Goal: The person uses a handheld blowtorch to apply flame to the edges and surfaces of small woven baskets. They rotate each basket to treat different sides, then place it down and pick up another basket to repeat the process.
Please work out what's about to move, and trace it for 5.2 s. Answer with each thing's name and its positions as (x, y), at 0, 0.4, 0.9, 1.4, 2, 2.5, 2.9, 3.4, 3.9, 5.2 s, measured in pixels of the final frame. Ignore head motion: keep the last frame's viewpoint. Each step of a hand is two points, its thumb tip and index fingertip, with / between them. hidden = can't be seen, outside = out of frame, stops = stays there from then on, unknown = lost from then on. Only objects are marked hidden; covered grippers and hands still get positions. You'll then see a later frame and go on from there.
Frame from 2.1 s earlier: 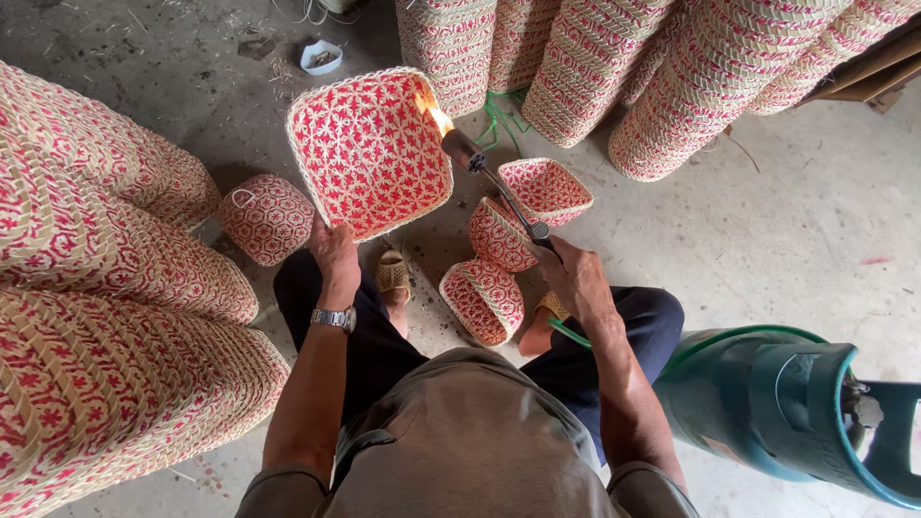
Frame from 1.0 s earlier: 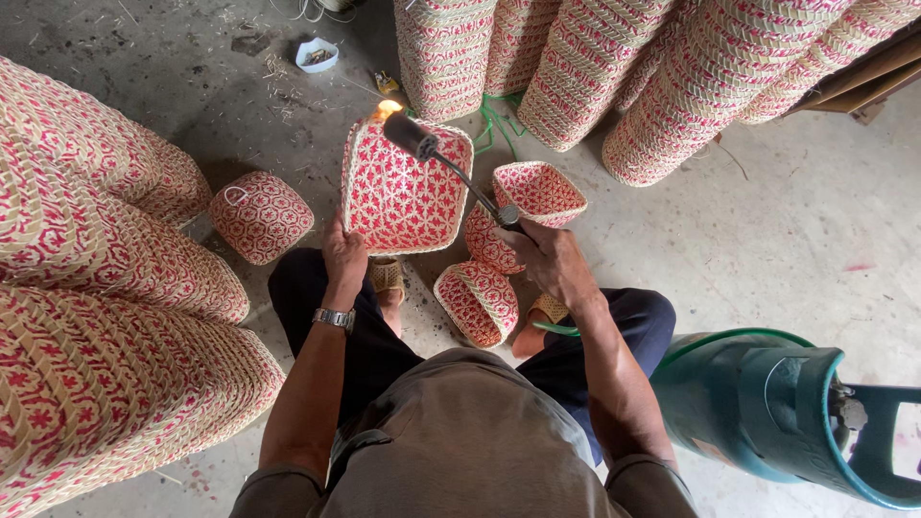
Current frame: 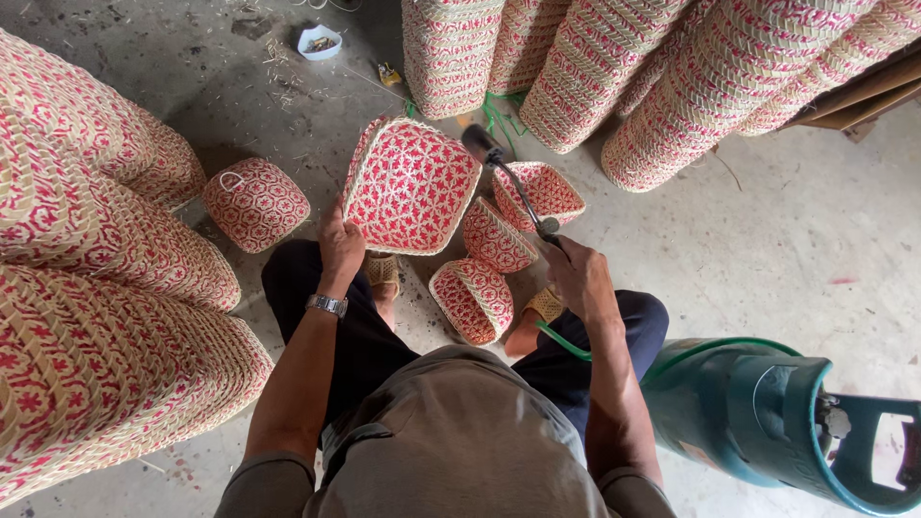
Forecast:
handheld gas blowtorch: (524, 197) (541, 196) (563, 171) (573, 143) (460, 231) (478, 207) (493, 202) (513, 201) (509, 216) (492, 188)
small red-patterned woven basket: (410, 187) (423, 188) (453, 199) (480, 247) (431, 197) (419, 198) (408, 193) (389, 170) (374, 151) (396, 161)
left hand: (348, 221)/(341, 193) (368, 230)/(373, 216) (435, 268)/(438, 254) (413, 251)/(389, 214) (387, 240)/(400, 231) (382, 236)/(378, 233) (373, 236)/(365, 224) (359, 226)/(351, 206) (360, 218)/(360, 209) (384, 228)/(381, 216)
right hand: (543, 244)/(543, 256) (555, 253)/(557, 276) (524, 224)/(533, 242) (547, 207)/(564, 226) (497, 277)/(503, 265) (495, 255)/(506, 247) (517, 256)/(522, 262) (540, 253)/(542, 264) (534, 263)/(537, 262) (508, 244)/(519, 235)

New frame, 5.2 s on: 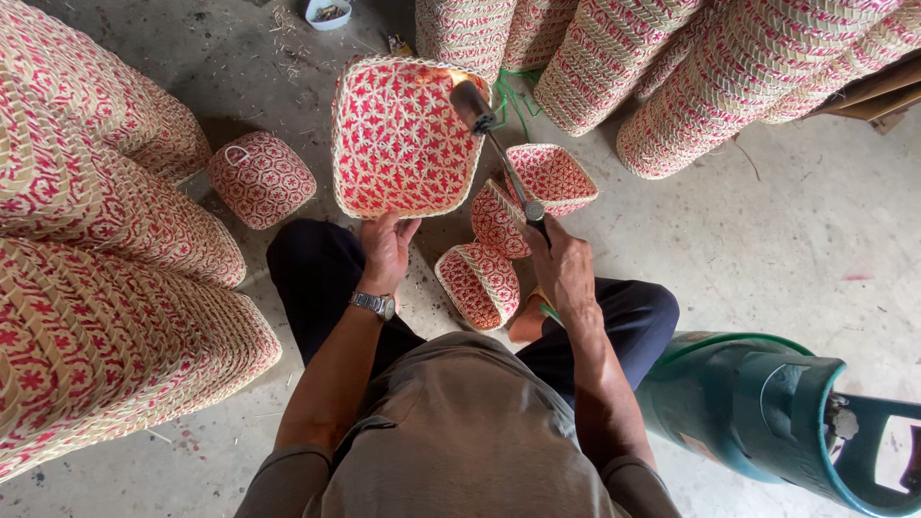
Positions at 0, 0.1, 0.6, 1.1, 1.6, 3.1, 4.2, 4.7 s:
handheld gas blowtorch: (509, 170) (487, 175) (518, 179) (493, 220) (491, 180) (503, 184) (538, 209) (519, 197)
small red-patterned woven basket: (409, 138) (421, 142) (432, 153) (427, 125) (443, 132) (428, 155) (364, 87) (404, 91)
left hand: (394, 208)/(391, 195) (404, 212)/(402, 202) (407, 214)/(406, 206) (377, 192)/(378, 174) (398, 199)/(391, 181) (392, 208)/(392, 208) (353, 72)/(357, 32) (378, 122)/(382, 90)
right hand: (523, 229)/(535, 220) (509, 230)/(518, 211) (530, 226)/(550, 222) (529, 252)/(531, 243) (518, 229)/(522, 225) (521, 241)/(530, 240) (578, 267)/(575, 288) (551, 251)/(549, 271)

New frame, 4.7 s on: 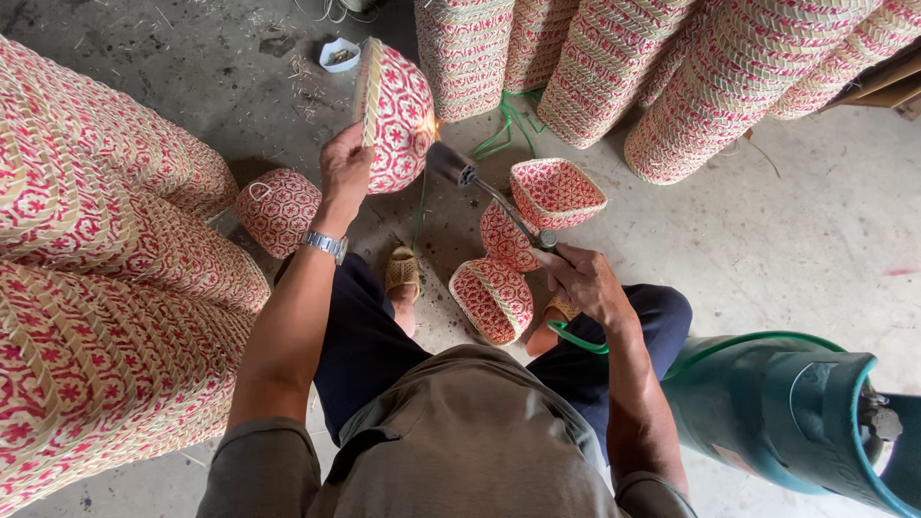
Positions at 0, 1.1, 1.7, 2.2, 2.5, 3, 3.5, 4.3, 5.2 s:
handheld gas blowtorch: (508, 206) (541, 198) (553, 184) (546, 189) (525, 198) (489, 240) (535, 196) (533, 180) (485, 180)
small red-patterned woven basket: (394, 117) (382, 172) (370, 155) (357, 142) (343, 129) (347, 127) (349, 128) (376, 168) (398, 161)
left hand: (372, 147)/(373, 117) (310, 152)/(315, 161) (275, 151)/(292, 152) (286, 170)/(306, 154) (274, 169)/(304, 146) (289, 168)/(320, 143) (273, 157)/(296, 141) (320, 162)/(333, 168) (377, 177)/(381, 166)
right hand: (542, 256)/(544, 276) (590, 240)/(594, 269) (597, 235)/(601, 268) (585, 236)/(588, 267) (567, 249)/(571, 275) (534, 274)/(534, 287) (571, 247)/(567, 266) (572, 223)/(578, 252) (526, 230)/(532, 220)

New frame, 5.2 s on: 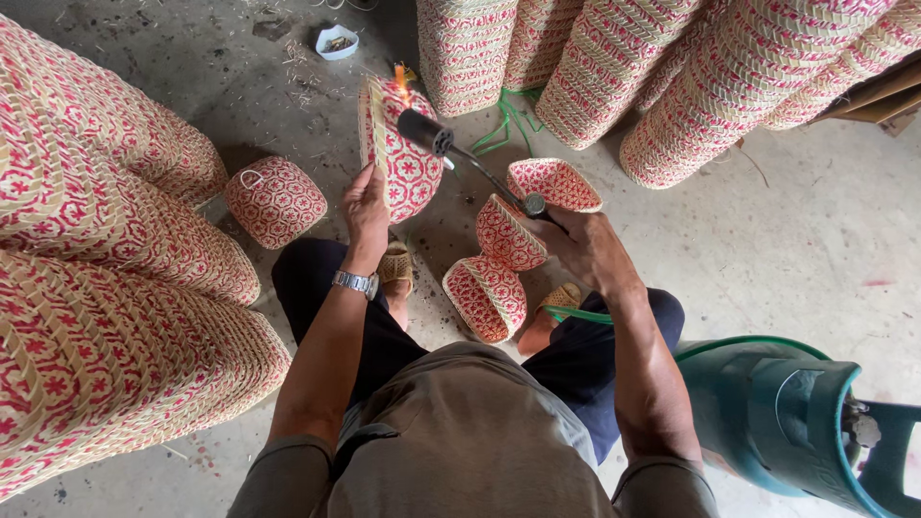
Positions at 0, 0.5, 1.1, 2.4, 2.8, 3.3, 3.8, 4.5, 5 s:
handheld gas blowtorch: (489, 174) (498, 202) (527, 206) (533, 208) (524, 165) (547, 168) (510, 146) (500, 134) (509, 132)
small red-patterned woven basket: (399, 151) (352, 131) (356, 119) (353, 105) (392, 138) (299, 141) (226, 177) (282, 212) (260, 188)
left hand: (377, 167)/(381, 156) (312, 159)/(323, 144) (278, 144)/(294, 131) (278, 145)/(296, 125) (340, 140)/(347, 138) (267, 175)/(270, 161) (248, 221)/(239, 211) (322, 228)/(313, 236) (287, 196)/(292, 207)
right hand: (529, 226)/(535, 216) (540, 250)/(539, 250) (567, 247)/(559, 260) (578, 247)/(588, 274) (570, 210)/(583, 240) (576, 214)/(575, 242) (542, 187)/(548, 219) (523, 172)/(523, 174) (534, 171)/(533, 174)

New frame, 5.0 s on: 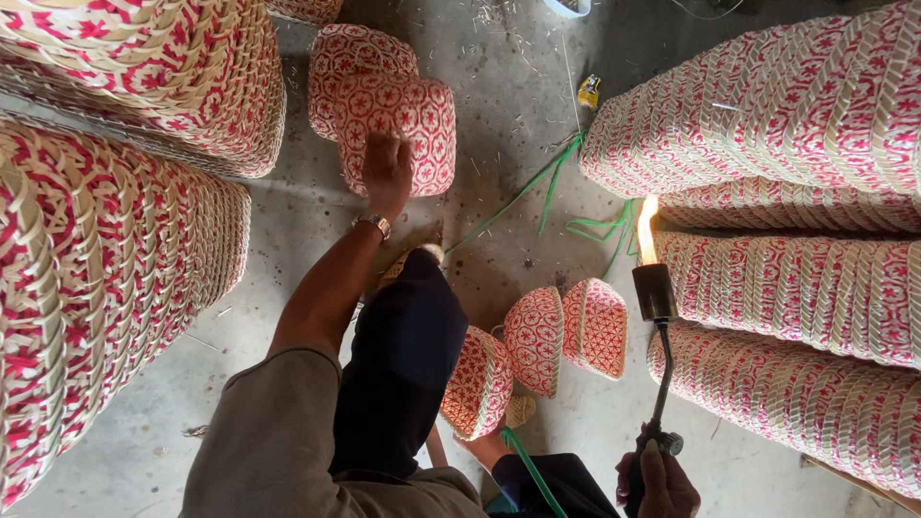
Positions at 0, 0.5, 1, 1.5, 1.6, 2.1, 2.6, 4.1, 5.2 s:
handheld gas blowtorch: (666, 374) (656, 364) (647, 371) (644, 365) (644, 368) (657, 387) (688, 411) outside outside
small red-patterned woven basket: (397, 134) (390, 94) (366, 73) (361, 71) (364, 69) (369, 76) stops
small red-patterned woven basket: (476, 383) (476, 383) (476, 383) (476, 383) (476, 383) (476, 383) (477, 370) (563, 374) (560, 324)
left hand: (408, 141)/(399, 153) (406, 81)/(395, 80) (393, 112)/(370, 57) (384, 126)/(359, 68) (389, 141)/(370, 82) (486, 202)/(492, 165) (515, 348)/(489, 295) (543, 238)/(473, 240) (439, 189)/(528, 173)
right hand: (651, 447)/(641, 430) (644, 435)/(635, 421) (632, 439)/(624, 425) (633, 436)/(625, 421) (633, 436)/(624, 423) (646, 449)/(625, 453) (652, 455)/(639, 465) outside outside

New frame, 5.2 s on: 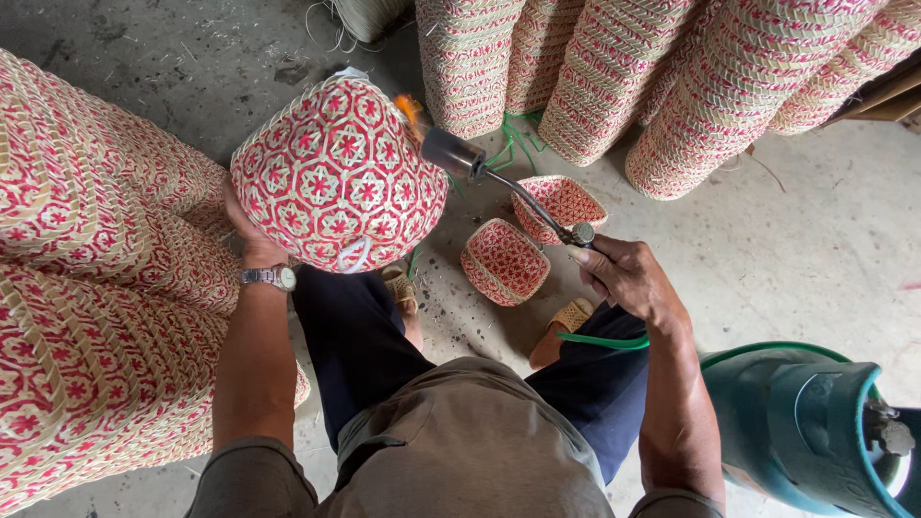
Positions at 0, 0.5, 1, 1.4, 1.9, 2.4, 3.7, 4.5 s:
handheld gas blowtorch: (530, 199) (535, 206) (505, 239) (524, 209) (506, 237) (513, 222) (511, 190) (519, 225)
small red-patterned woven basket: (338, 176) (328, 164) (339, 130) (345, 126) (336, 121) (333, 125) (368, 175) (352, 176)
left hand: (218, 178)/(263, 146) (218, 195)/(257, 159) (271, 178)/(301, 146) (277, 173)/(307, 143) (265, 167)/(290, 135) (233, 173)/(259, 139) (297, 152)/(309, 192) (268, 176)/(297, 155)
right hand: (578, 251)/(582, 270) (583, 256)/(583, 272) (550, 280)/(563, 288) (563, 262)/(564, 275) (554, 279)/(557, 284) (564, 266)/(565, 280) (561, 228)/(567, 252) (564, 260)/(566, 276)

